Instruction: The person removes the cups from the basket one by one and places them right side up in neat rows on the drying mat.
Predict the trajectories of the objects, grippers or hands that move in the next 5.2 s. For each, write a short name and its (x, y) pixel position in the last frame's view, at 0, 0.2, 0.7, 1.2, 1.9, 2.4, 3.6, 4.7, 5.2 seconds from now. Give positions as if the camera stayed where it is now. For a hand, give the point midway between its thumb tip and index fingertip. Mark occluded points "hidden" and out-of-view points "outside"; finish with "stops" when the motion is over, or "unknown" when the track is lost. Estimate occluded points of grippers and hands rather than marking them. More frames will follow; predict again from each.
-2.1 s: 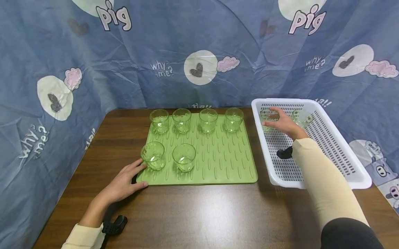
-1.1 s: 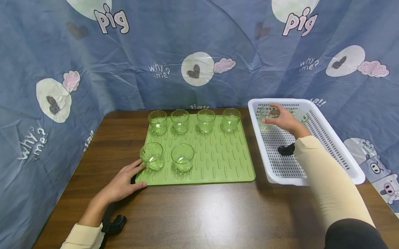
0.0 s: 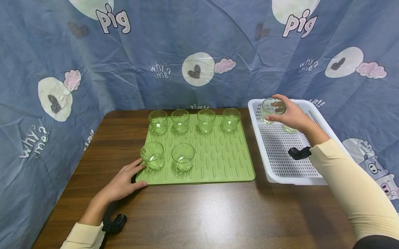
clear green glass cup: (272, 110) (272, 110) (269, 110) (255, 115) (230, 127) (218, 138) (210, 154) stops
right hand: (262, 107) (262, 107) (259, 106) (245, 112) (219, 125) (208, 135) (200, 150) (202, 150) (211, 148)

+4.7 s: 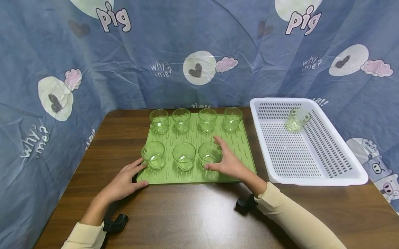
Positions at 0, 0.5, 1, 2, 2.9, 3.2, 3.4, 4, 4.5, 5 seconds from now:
clear green glass cup: (296, 120) (296, 120) (296, 120) (296, 120) (296, 120) (296, 120) (296, 120) (293, 118) (292, 119) (297, 111)
right hand: (203, 150) (212, 148) (239, 128) (280, 103) (290, 115) (288, 115) (289, 114) (290, 112) (288, 112) (290, 105)

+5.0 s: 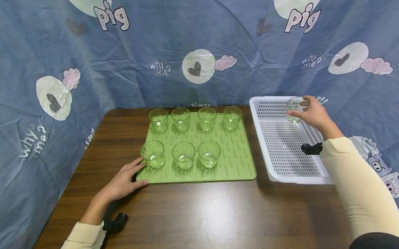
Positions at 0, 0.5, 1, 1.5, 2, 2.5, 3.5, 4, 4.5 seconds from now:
clear green glass cup: (297, 109) (298, 106) (286, 111) (273, 113) (247, 125) (234, 136) (239, 153) stops
right hand: (290, 103) (287, 102) (277, 107) (264, 110) (239, 122) (228, 134) (233, 148) stops

